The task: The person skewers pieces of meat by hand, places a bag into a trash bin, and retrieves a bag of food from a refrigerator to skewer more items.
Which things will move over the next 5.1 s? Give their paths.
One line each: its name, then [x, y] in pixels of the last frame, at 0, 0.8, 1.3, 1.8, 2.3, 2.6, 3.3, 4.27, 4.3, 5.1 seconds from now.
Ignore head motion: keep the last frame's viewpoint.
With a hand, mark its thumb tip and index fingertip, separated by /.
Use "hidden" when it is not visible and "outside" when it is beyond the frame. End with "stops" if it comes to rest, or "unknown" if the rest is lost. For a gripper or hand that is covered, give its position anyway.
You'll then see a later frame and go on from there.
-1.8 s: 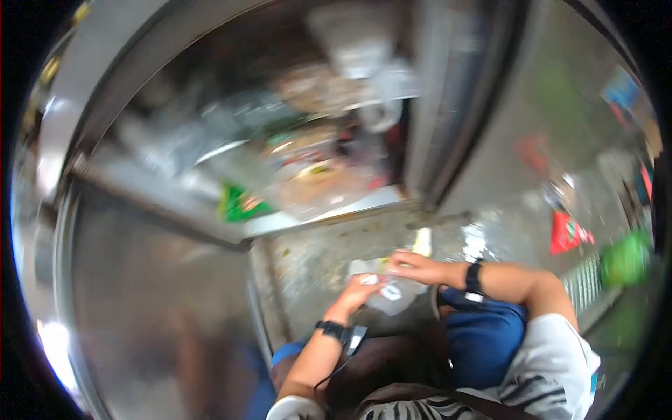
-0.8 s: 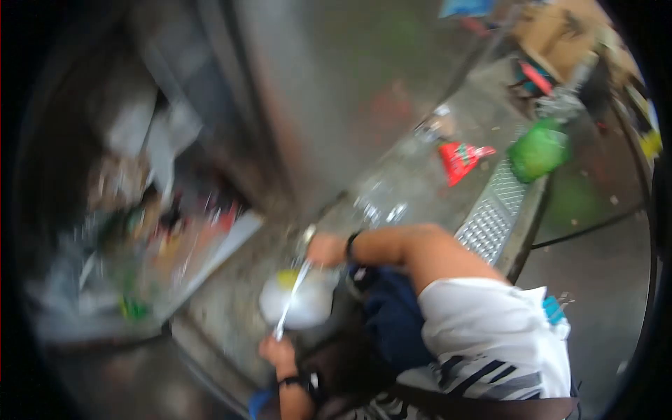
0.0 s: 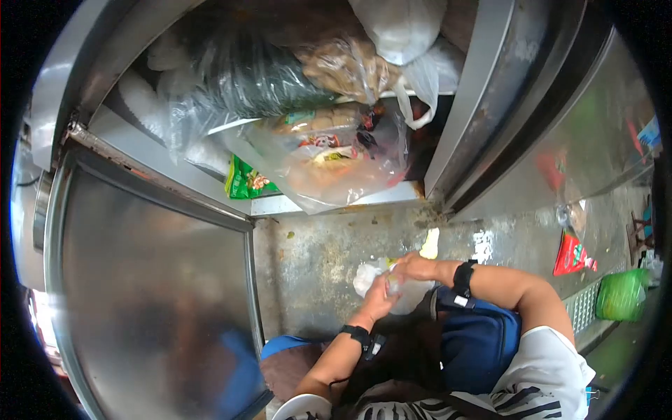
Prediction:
white plastic bag of food: [391, 285] [392, 283] [392, 293] [391, 292] [391, 287] [392, 290] [311, 180] [354, 127] [357, 129] hidden
large clear plastic bag of food packets: [326, 160] [326, 160] [326, 160] [326, 160] [326, 160] [326, 160] [384, 156] [347, 175] [347, 175] hidden
left hand: [395, 284]/[389, 280] [390, 286]/[389, 283] [383, 284]/[383, 282] [383, 293]/[384, 293] [389, 296]/[393, 280] [383, 299]/[388, 292] [256, 148]/[277, 139] [333, 102]/[337, 99] [333, 103]/[335, 102] [435, 188]/[398, 176]
right hand: [400, 281]/[400, 280] [406, 292]/[402, 293] [386, 277]/[381, 277] [383, 282]/[381, 282] [393, 283]/[385, 268] [356, 246]/[332, 234] [417, 198]/[396, 186] [472, 260]/[464, 241] [483, 265]/[474, 249] [567, 250]/[568, 271]

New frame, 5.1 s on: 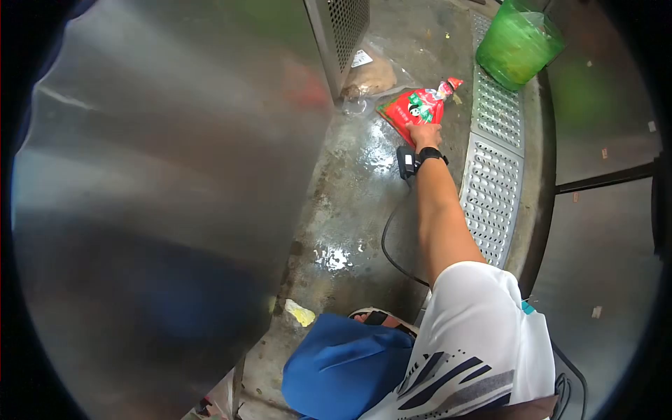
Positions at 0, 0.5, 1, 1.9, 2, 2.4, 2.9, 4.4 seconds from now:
red food bag with tied top: [417, 110] [414, 128] [284, 369] outside outside outside outside hidden
large clear plastic bag of food packets: hidden hidden [196, 409] outside outside [203, 393] [191, 385] hidden
left hand: [208, 413]/[201, 407] outside outside outside outside [247, 416]/outside [228, 414]/[200, 405] unknown
right hand: [406, 120]/[435, 127] [412, 134]/[414, 134] [328, 362]/[293, 352] outside/[183, 418] outside outside unknown

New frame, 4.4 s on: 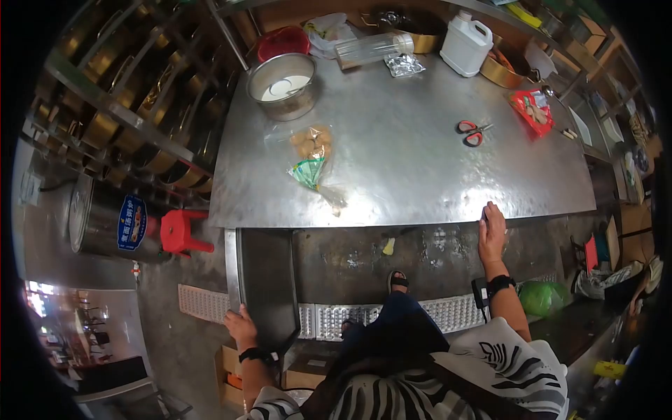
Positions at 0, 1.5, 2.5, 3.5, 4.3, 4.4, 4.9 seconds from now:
clear food bag with green label: [311, 157] [475, 205] hidden hidden [498, 157] [498, 157] [481, 184]
left hand: [242, 307]/[233, 314] [502, 236]/[519, 179] [539, 270]/[541, 267] unknown
right hand: [485, 222]/[488, 209] [538, 208]/[530, 198] [559, 276]/[551, 275] unknown

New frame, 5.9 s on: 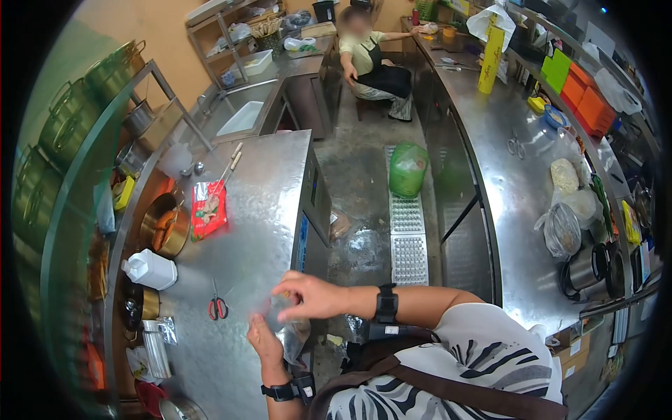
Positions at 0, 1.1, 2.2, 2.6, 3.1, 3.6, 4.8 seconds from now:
clear food bag with green label: [286, 328] [295, 315] [224, 325] stops
left hand: [255, 314]/[266, 304] [257, 314]/[254, 322] [259, 389]/[252, 387] outside outside outside [318, 232]/[322, 246]
right hand: [283, 313]/[278, 293] [286, 297]/[292, 292] [260, 287]/[260, 282] [260, 283]/[258, 277] [301, 295]/[299, 295] [339, 237]/[337, 238] [377, 126]/[378, 128]

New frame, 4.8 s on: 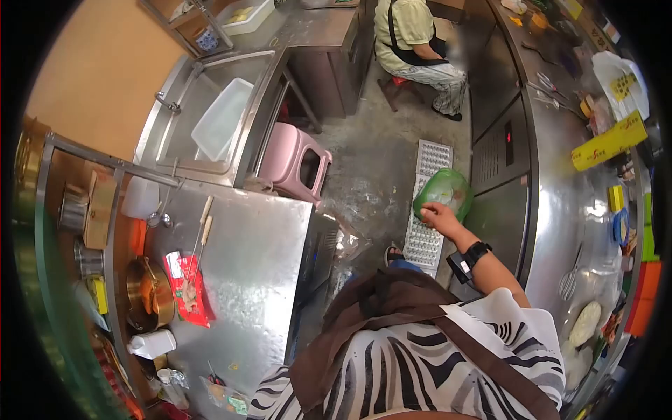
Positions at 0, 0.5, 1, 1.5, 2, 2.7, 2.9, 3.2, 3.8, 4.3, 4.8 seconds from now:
bunch of metal skewers with wooden handles: hidden hidden hidden outside outside hidden hidden hidden [149, 71] [229, 317] [237, 345]
left hand: [312, 340]/[316, 343] [312, 208]/[312, 211] [284, 118]/[283, 125] [311, 94]/[310, 108] [323, 92]/[324, 109] [352, 106]/[350, 125] [356, 119]/[354, 139] [363, 143]/[362, 161] [380, 218]/[380, 232] [445, 230]/[449, 239] [456, 350]/[456, 355]
right hand: [422, 212]/[422, 208] [390, 95]/[390, 98] [335, 2]/outside outside outside outside outside outside [141, 32]/[133, 39] [238, 311]/[231, 320] [240, 338]/[239, 347]

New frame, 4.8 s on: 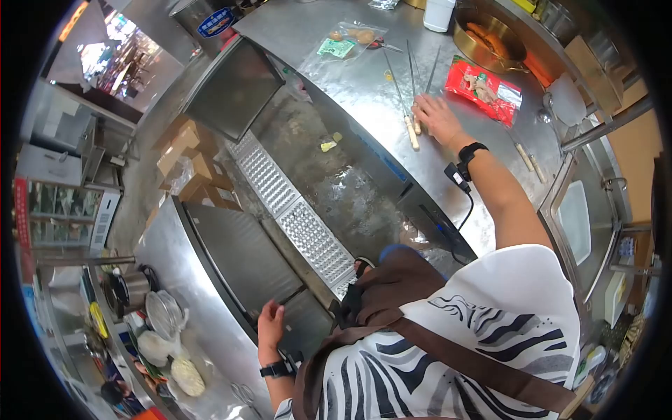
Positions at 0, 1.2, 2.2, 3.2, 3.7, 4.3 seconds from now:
clear food bag with green label: [345, 44] [343, 32] [347, 27] [349, 35] stops
bunch of metal skewers with wooden handles: [413, 105] [416, 88] stops
single metal skewer with wooden handle: hidden [403, 103] [387, 138] [347, 82] [307, 49] [323, 79]
round brown piece of food: hidden hidden hidden [300, 43] [285, 15] [299, 9]
left hand: [281, 309]/[272, 302] [321, 53]/[329, 43] [315, 48]/[318, 47] [303, 41]/[310, 43] [286, 4]/[290, 8] [295, 1]/[299, 2]
right hand: [425, 121]/[416, 112] [407, 123]/[412, 113] [361, 150]/[368, 151] [325, 105]/[336, 102] [297, 76]/[304, 78] [307, 101]/[314, 103]

